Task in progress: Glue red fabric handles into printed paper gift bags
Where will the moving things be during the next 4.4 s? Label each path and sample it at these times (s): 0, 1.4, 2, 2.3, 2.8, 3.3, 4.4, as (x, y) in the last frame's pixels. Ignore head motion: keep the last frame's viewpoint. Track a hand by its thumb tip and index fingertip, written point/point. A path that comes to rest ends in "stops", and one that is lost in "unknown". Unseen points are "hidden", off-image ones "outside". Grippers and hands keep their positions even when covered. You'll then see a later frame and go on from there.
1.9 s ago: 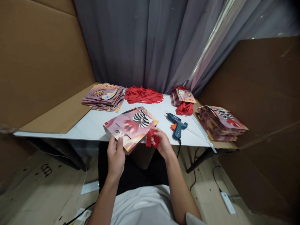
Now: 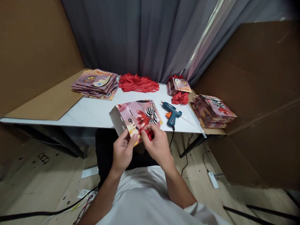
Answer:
pink printed paper gift bag: (138, 119) (139, 119) (145, 128) (140, 131) (141, 134) hidden (142, 139)
red fabric handle strip: (149, 134) (144, 136) (145, 136) (147, 142) (125, 167) (132, 157) (152, 162)
left hand: (139, 134)/(138, 127) (137, 137)/(137, 126) (141, 139)/(140, 132) (128, 137)/(127, 132) (128, 140)/(127, 134) unknown
right hand: (143, 131)/(143, 132) (136, 135)/(136, 132) (136, 140)/(139, 139) (158, 141)/(162, 146) (158, 154)/(157, 151) (126, 159)/(129, 157) (152, 131)/(153, 133)

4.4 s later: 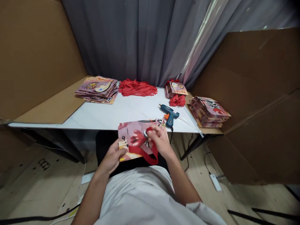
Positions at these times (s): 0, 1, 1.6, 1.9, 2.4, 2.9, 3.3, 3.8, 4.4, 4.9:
pink printed paper gift bag: (141, 139) (138, 136) (137, 135) (139, 136) (139, 135) (141, 136) (141, 135) (139, 133) (124, 99) (135, 105)
red fabric handle strip: (150, 159) (143, 146) (144, 148) (145, 153) (145, 150) (147, 155) (147, 158) (148, 155) (135, 139) (134, 132)
left hand: (131, 149)/(129, 139) (138, 151)/(131, 138) (135, 151)/(133, 140) (137, 153)/(137, 143) (137, 153)/(139, 145) (137, 153)/(142, 143) (135, 154)/(139, 142) (135, 154)/(138, 143) (125, 117)/(139, 107) (134, 120)/(142, 118)
right hand: (150, 130)/(152, 132) (140, 137)/(140, 141) (139, 138)/(138, 142) (139, 141)/(142, 149) (138, 142)/(145, 143) (144, 141)/(146, 144) (142, 146)/(141, 146) (145, 143)/(148, 142) (140, 111)/(144, 109) (142, 120)/(140, 114)

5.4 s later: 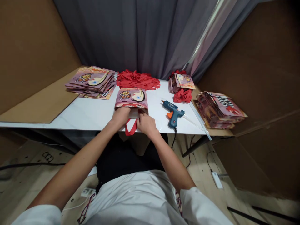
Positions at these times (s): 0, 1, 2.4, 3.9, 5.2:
red fabric handle strip: (130, 131) (132, 128) stops
blue hot glue gun: (174, 112) (174, 112) (173, 112) (146, 117) (144, 116)
left hand: (128, 112)/(132, 109) (127, 122)/(128, 120) (132, 118)/(131, 116) stops
right hand: (139, 118)/(139, 111) (140, 116)/(139, 113) (169, 117)/(174, 123) (140, 123)/(140, 119) (139, 120)/(139, 117)

